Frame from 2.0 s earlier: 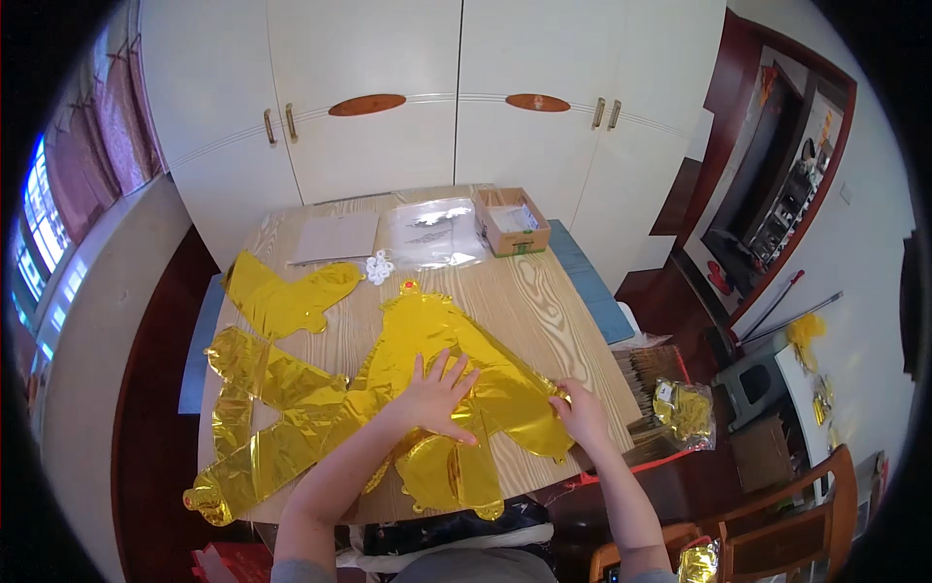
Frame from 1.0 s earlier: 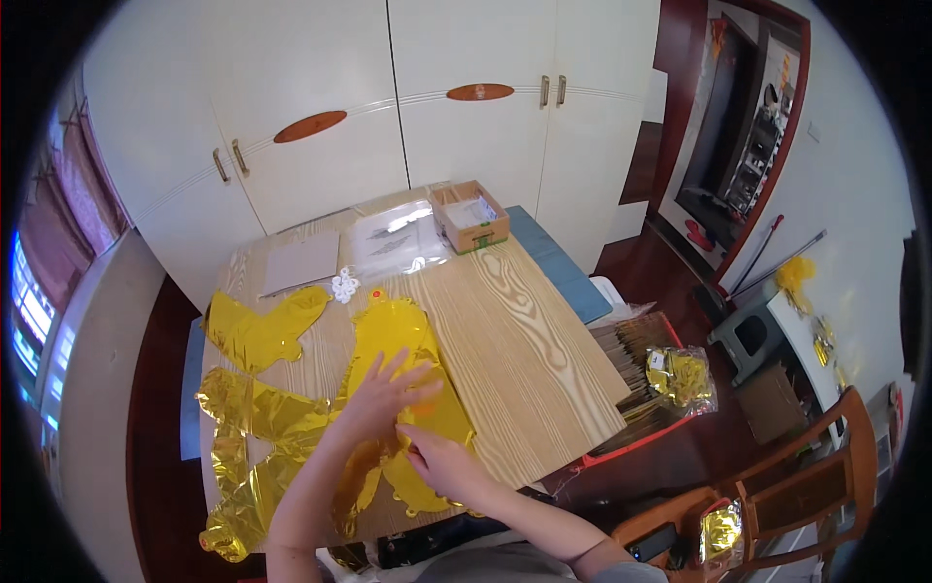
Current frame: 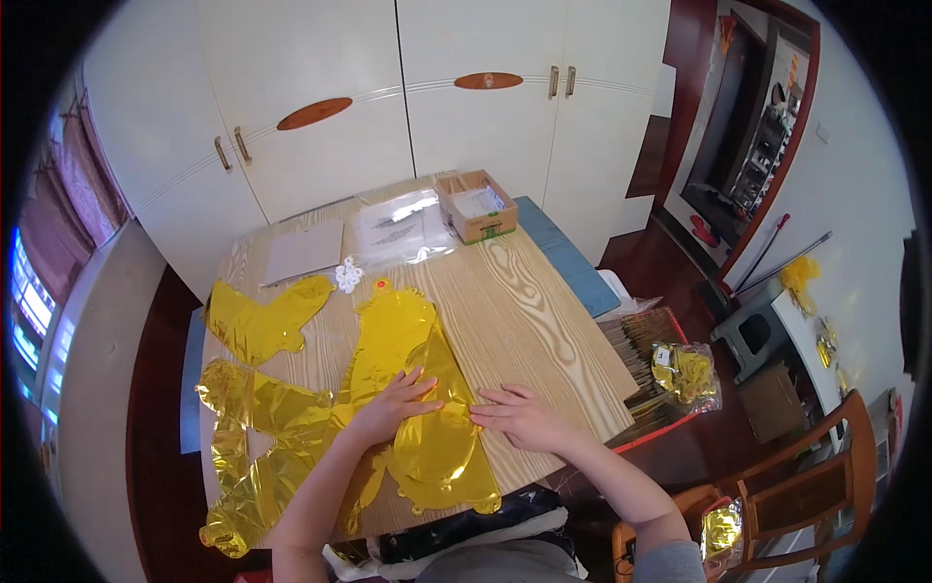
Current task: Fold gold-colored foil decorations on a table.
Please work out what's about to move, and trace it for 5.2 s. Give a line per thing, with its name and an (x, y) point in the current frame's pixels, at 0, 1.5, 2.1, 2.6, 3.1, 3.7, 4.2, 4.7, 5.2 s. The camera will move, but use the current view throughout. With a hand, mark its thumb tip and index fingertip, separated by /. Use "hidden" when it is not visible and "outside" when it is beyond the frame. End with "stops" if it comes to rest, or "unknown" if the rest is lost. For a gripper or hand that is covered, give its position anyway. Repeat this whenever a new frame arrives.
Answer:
left hand: (417, 416)/(441, 405) (462, 364)/(464, 335) (462, 427)/(466, 386) (467, 426)/(465, 384) (458, 365)/(439, 327) (452, 372)/(429, 306) unknown
right hand: (504, 427)/(475, 416) (500, 437)/(481, 423) (503, 434)/(483, 422) (503, 433)/(486, 422) (503, 433)/(487, 425) (496, 392)/(475, 384) (496, 393)/(466, 392) (512, 423)/(482, 421) (510, 427)/(485, 424)

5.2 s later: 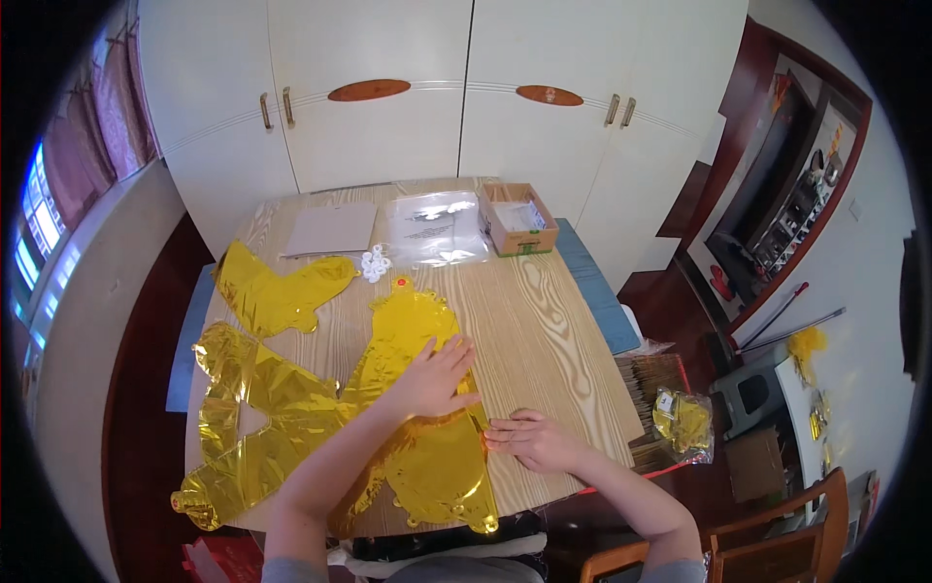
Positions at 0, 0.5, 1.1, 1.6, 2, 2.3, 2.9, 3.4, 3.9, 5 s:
left hand: (476, 399)/(471, 346) (476, 412)/(463, 355) (475, 420)/(463, 355) (470, 434)/(458, 356) (468, 437)/(451, 357) (468, 436)/(455, 357) (469, 434)/(460, 363) (481, 462)/(475, 413) (474, 413)/(461, 371) (470, 364)/(448, 312)
right hand: (514, 449)/(490, 443) (519, 445)/(491, 421) (513, 456)/(485, 442) (511, 452)/(485, 434) (511, 453)/(485, 433) (511, 454)/(484, 436) (510, 455)/(485, 441) stops

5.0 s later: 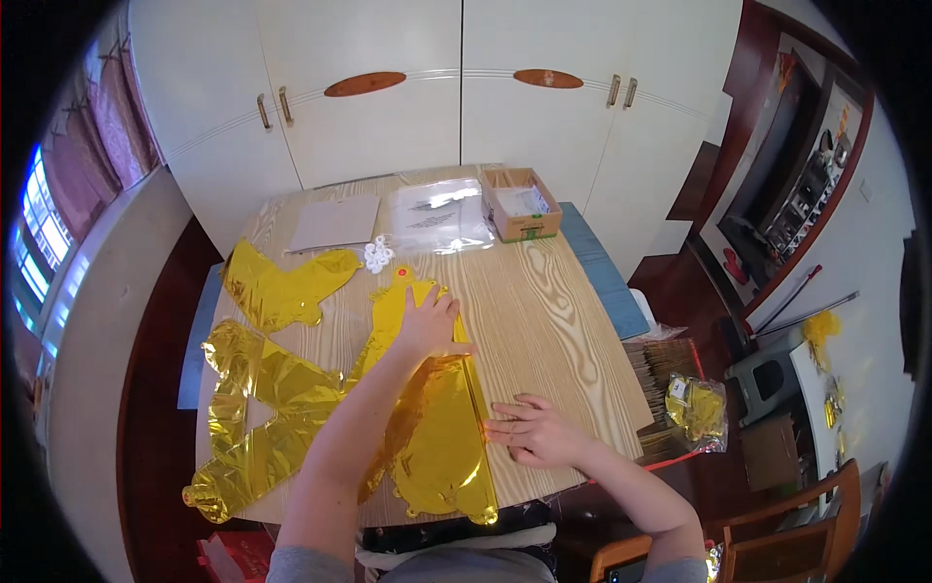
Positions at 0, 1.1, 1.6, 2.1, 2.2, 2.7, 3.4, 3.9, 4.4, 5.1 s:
left hand: (474, 352)/(452, 300) (381, 448)/(366, 395) (410, 433)/(400, 378) (417, 424)/(408, 374) (415, 420)/(407, 376) (418, 421)/(414, 383) (417, 420)/(413, 382) (422, 429)/(417, 382) (423, 432)/(420, 384) (425, 431)/(429, 394)
right hand: (513, 449)/(491, 435) (463, 381)/(468, 343) (463, 391)/(476, 347) (467, 397)/(479, 349) (466, 397)/(478, 349) (513, 493)/(495, 455) (523, 517)/(508, 511) (526, 456)/(516, 432) (480, 421)/(475, 381) (520, 516)/(506, 507)

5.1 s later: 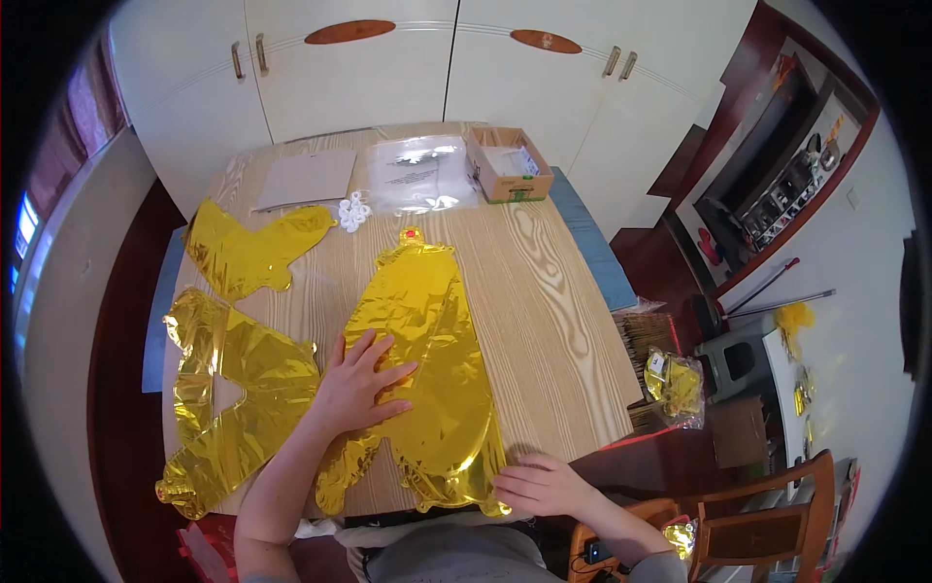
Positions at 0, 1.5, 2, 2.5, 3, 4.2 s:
left hand: (408, 407)/(411, 366) (410, 405)/(412, 362) (406, 400)/(406, 353) (459, 318)/(460, 286) (465, 307)/(460, 266) (319, 470)/(286, 462)
right hand: (511, 497)/(498, 488) (452, 374)/(453, 331) (441, 385)/(447, 330) (440, 387)/(445, 332) (455, 387)/(449, 344) (472, 375)/(459, 344)

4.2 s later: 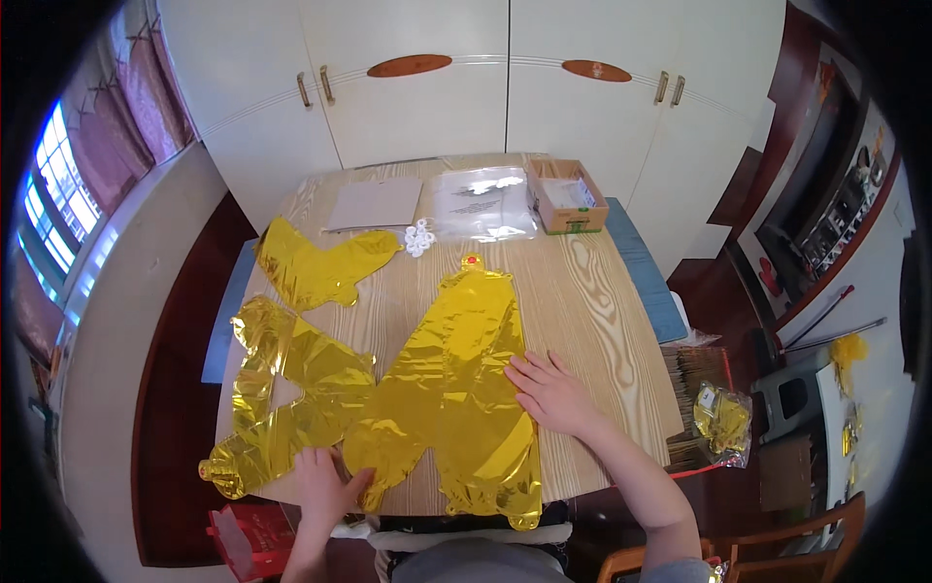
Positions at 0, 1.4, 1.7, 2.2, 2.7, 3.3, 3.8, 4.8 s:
gold foil letter balloon: (463, 386) (484, 384) stops
left hand: (363, 471)/(333, 460) (445, 386)/(432, 345) (452, 378)/(442, 337) (451, 366)/(445, 329) (449, 361)/(444, 323) (453, 381)/(438, 310) stops
right hand: (520, 397)/(511, 368) (492, 409)/(487, 406) (492, 411)/(490, 410) (493, 414)/(491, 414) (493, 414)/(493, 415) (498, 416)/(497, 414) (464, 406)/(449, 388) (484, 413)/(469, 394)

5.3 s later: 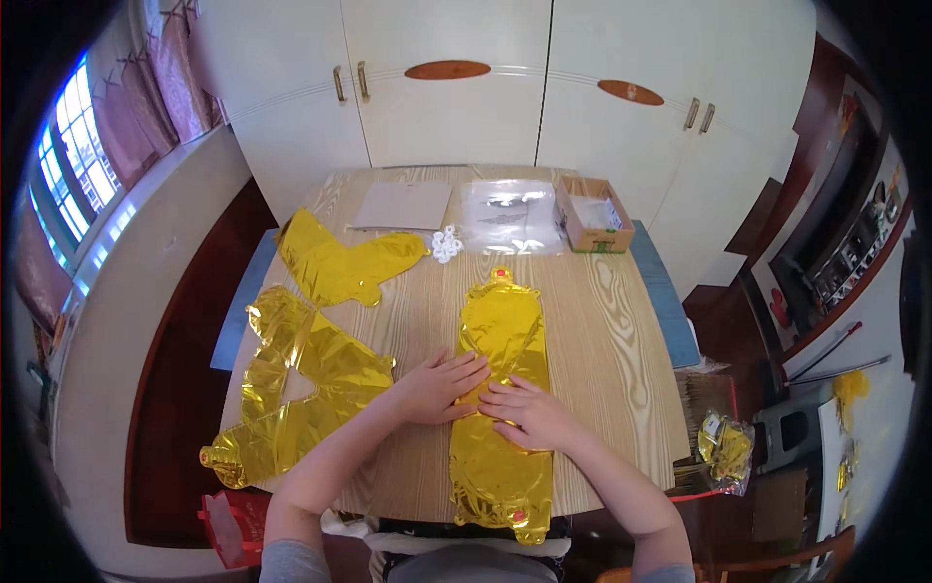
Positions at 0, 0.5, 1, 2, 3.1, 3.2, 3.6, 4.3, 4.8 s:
left hand: (472, 413)/(483, 369) (471, 434)/(483, 370) (456, 454)/(478, 373) unknown

